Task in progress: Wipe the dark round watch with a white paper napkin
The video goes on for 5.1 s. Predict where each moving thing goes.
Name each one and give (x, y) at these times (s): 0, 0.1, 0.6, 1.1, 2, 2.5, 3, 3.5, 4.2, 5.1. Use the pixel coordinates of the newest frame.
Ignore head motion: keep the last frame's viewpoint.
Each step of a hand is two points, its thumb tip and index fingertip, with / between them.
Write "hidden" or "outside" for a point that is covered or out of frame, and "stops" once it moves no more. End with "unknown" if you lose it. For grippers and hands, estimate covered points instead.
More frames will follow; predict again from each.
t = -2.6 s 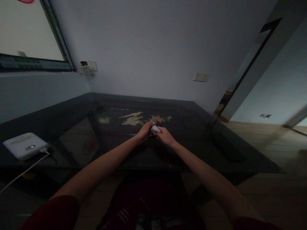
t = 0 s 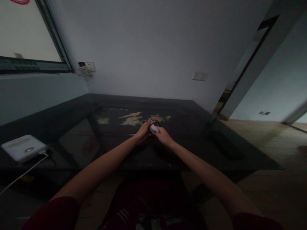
right hand: (154, 133)/(150, 132) (154, 132)/(150, 129) (155, 135)/(149, 132) (155, 134)/(151, 133) (156, 136)/(150, 134) (156, 135)/(150, 133) (155, 129)/(152, 125) (158, 130)/(151, 127) (154, 133)/(153, 128) (150, 136)/(150, 133)

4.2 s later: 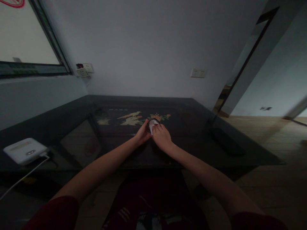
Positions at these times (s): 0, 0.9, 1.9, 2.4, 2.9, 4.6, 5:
right hand: (153, 132)/(153, 127) (149, 136)/(150, 132) (150, 134)/(148, 127) (153, 131)/(152, 124) (153, 133)/(151, 131) (143, 134)/(151, 131) (151, 133)/(152, 127)

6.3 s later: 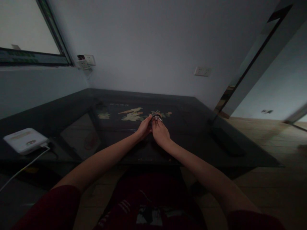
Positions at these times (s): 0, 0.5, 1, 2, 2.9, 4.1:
right hand: (154, 127)/(153, 119) (154, 130)/(153, 128) (150, 127)/(150, 125) (145, 135)/(149, 120) (145, 134)/(149, 122) (148, 127)/(150, 124)

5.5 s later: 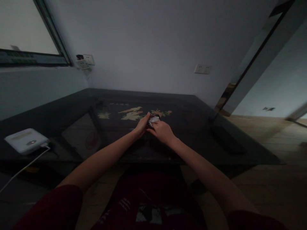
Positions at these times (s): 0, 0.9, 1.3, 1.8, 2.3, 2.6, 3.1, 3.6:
right hand: (147, 130)/(152, 127) (148, 132)/(152, 126) (145, 135)/(148, 120) (148, 131)/(152, 123) (147, 136)/(147, 122) (148, 133)/(150, 126) (149, 132)/(150, 119) (150, 131)/(150, 125)

